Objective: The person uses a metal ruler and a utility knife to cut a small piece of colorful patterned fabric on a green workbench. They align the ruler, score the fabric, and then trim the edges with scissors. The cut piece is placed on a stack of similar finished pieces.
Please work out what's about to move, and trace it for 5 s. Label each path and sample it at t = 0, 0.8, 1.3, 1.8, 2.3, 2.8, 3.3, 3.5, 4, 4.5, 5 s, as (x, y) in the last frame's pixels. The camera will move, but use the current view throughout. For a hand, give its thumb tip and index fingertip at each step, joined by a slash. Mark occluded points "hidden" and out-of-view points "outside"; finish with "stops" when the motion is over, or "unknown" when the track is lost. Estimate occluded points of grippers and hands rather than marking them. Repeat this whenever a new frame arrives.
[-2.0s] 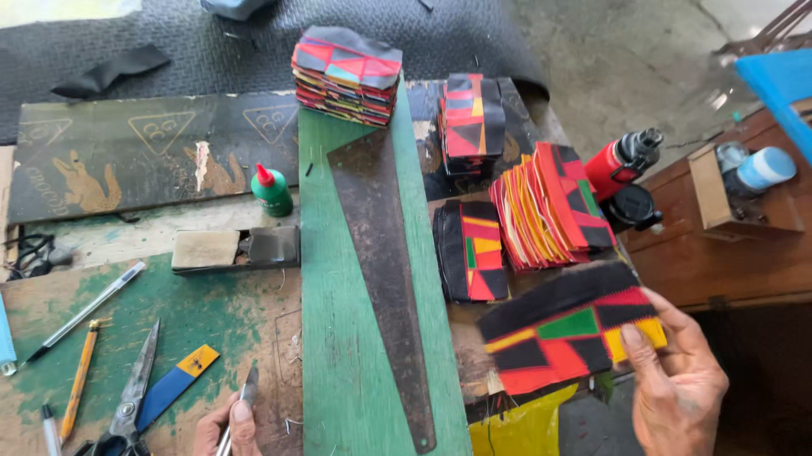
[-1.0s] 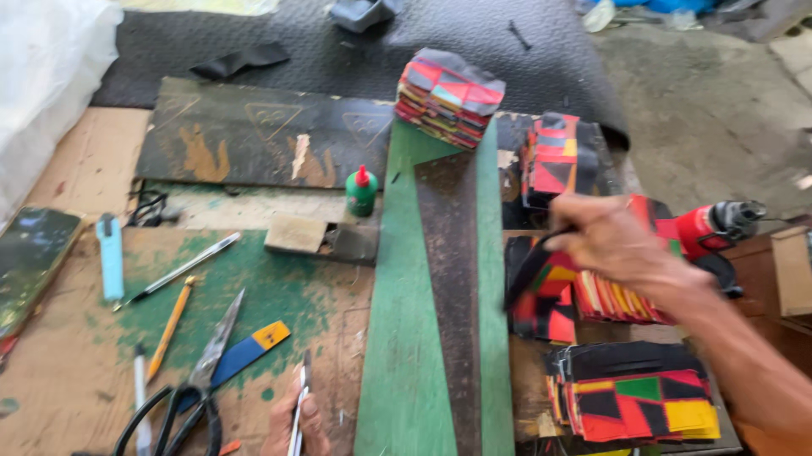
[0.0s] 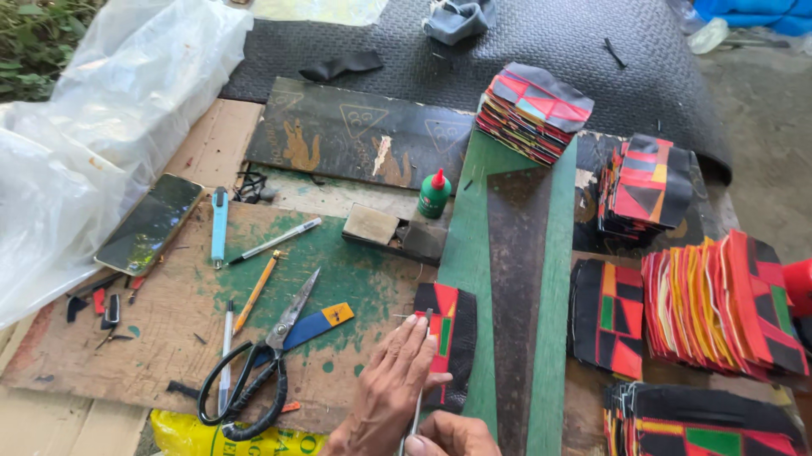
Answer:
patchwork fabric piece with narrow green strip: (443, 342) (434, 322) stops
silver utility knife: (415, 412) (387, 268) (391, 275) (399, 279) (387, 257) (398, 272) (399, 279) (401, 279) (398, 259) (406, 262) (390, 246)
left hand: (444, 368)/(432, 334) (398, 260)/(394, 243) (408, 259)/(405, 251) (416, 261)/(411, 248) (410, 253)/(404, 246) (413, 261)/(405, 251) (413, 265)/(405, 252) (419, 262)/(411, 250) (417, 249)/(409, 250) (413, 242)/(404, 271) (402, 236)/(397, 265)
right hand: (415, 441)/(419, 449) (444, 247)/(456, 201) (442, 233)/(442, 220) stops

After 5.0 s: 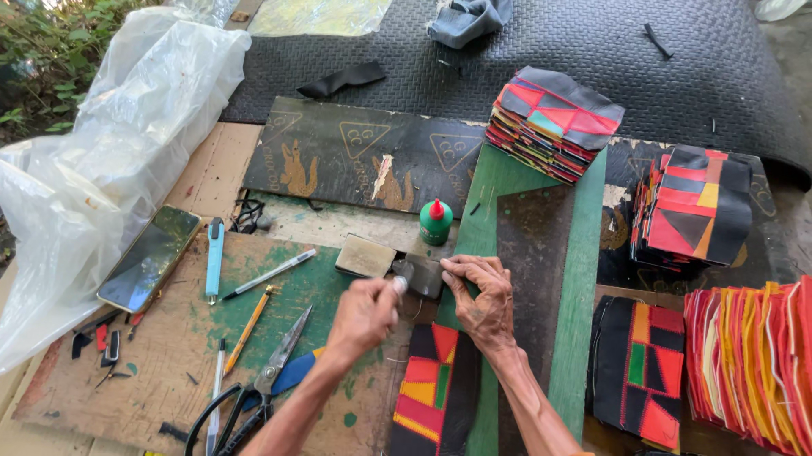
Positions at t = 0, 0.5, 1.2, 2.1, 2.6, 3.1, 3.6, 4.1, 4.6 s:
silver utility knife: (391, 296) (405, 309) (396, 308) (393, 293) (408, 314) (393, 304) (391, 295) (404, 317) (388, 298)
left hand: (404, 286)/(400, 316) (407, 295)/(404, 323) (398, 299)/(399, 314) (406, 286)/(401, 316) (412, 297)/(406, 325) (396, 301)/(402, 321) (399, 288)/(394, 313) (404, 301)/(401, 321) (393, 283)/(389, 309)

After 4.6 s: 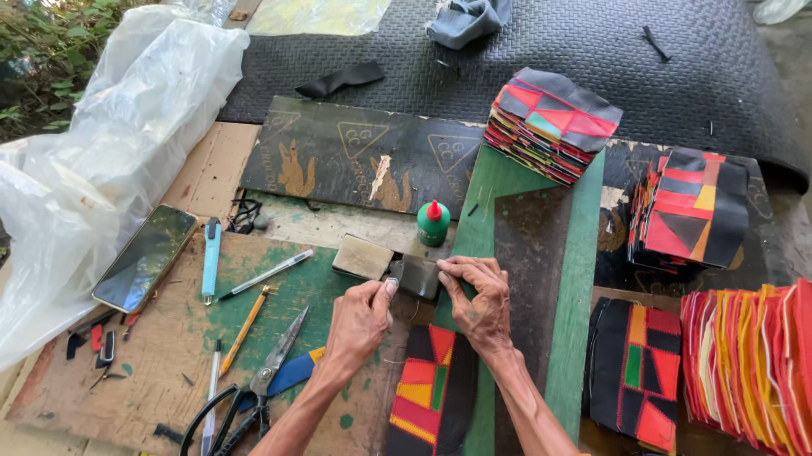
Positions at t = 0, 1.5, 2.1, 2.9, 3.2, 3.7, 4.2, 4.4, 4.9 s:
silver utility knife: (384, 296) (336, 344) (330, 455) outside (382, 434) (384, 447) outside outside outside
dark tapered metal saw blade (ruler): (527, 309) (527, 309) (527, 309) (527, 309) (541, 326) (536, 327) (527, 326) (512, 328) (515, 332)
left hand: (390, 281)/(385, 307) (352, 334)/(342, 323) (317, 439)/(339, 407) outside (401, 441)/(392, 413) (402, 447)/(399, 418) outside outside outside
right hand: (442, 276)/(441, 264) (445, 276)/(444, 264) (510, 450)/(523, 418) outside/(576, 448) outside/(574, 449) outside/(575, 445) outside/(540, 448) outside/(526, 451) outside/(460, 440)

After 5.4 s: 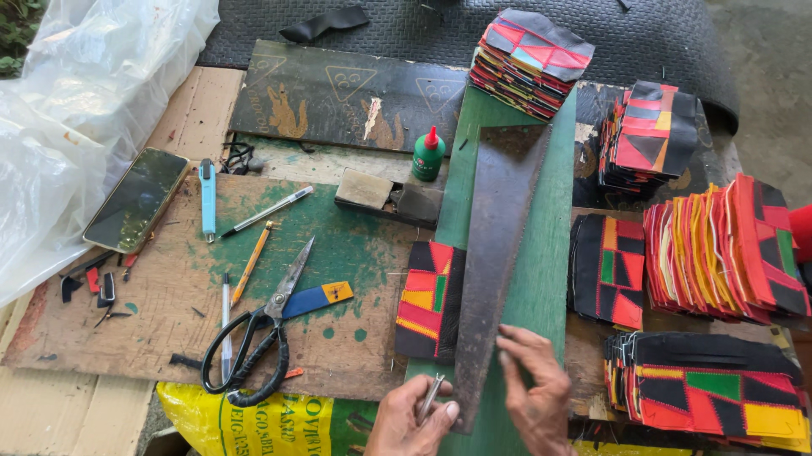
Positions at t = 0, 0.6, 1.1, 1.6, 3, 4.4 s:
silver utility knife: (429, 399) (424, 438) stops
dark tapered metal saw blade (ruler): (495, 251) (491, 246) (494, 241) (494, 241) (493, 239) (488, 234)
left hand: (455, 405)/(450, 392) (434, 426)/(434, 383) (453, 416)/(440, 387) stops
right hand: (499, 354)/(495, 334) (468, 309)/(473, 272) (468, 304)/(467, 267) (468, 303)/(468, 267) (466, 309)/(465, 269) (450, 341)/(459, 267)

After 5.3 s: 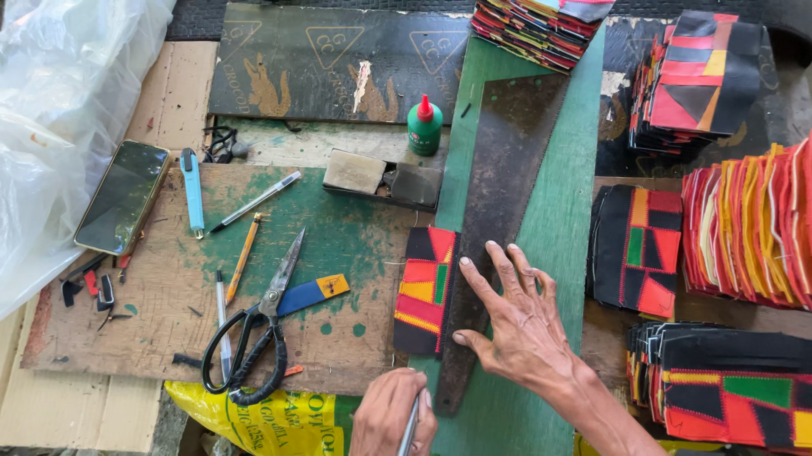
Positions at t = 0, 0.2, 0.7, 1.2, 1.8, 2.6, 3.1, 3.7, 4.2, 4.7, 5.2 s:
silver utility knife: (410, 424) (389, 418) (416, 314) (430, 321) (434, 312) (436, 313) (424, 402) (404, 372) (421, 317) (431, 313) (438, 314)
left hand: (423, 398)/(420, 380) (418, 379)/(417, 361) (441, 282)/(439, 265) (449, 285)/(444, 264) (454, 278)/(449, 262) (458, 278)/(453, 265) (444, 362)/(442, 343) (417, 331)/(419, 310) (443, 285)/(438, 267) (453, 278)/(448, 268) (460, 282)/(453, 271)

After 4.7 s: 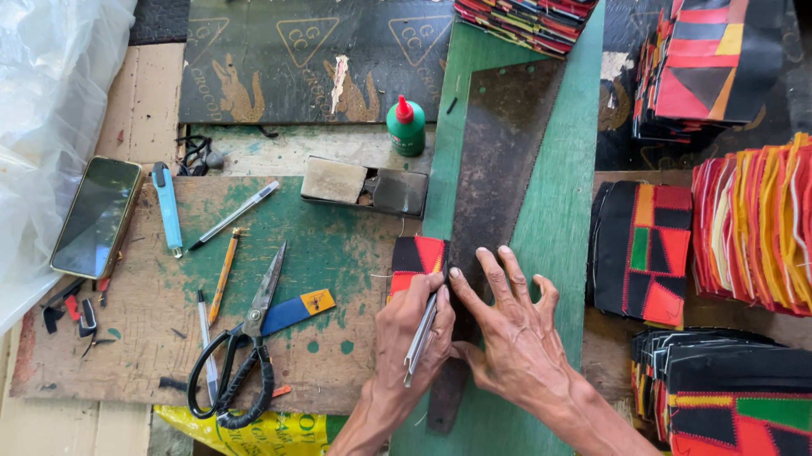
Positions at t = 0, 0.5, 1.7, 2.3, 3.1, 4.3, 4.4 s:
silver utility knife: (422, 331) (428, 334) (412, 422) (410, 336) (431, 333) stops
left hand: (445, 293)/(440, 281) (451, 299)/(444, 286) (429, 388)/(427, 371) (434, 299)/(430, 279) (453, 296)/(448, 285) stops

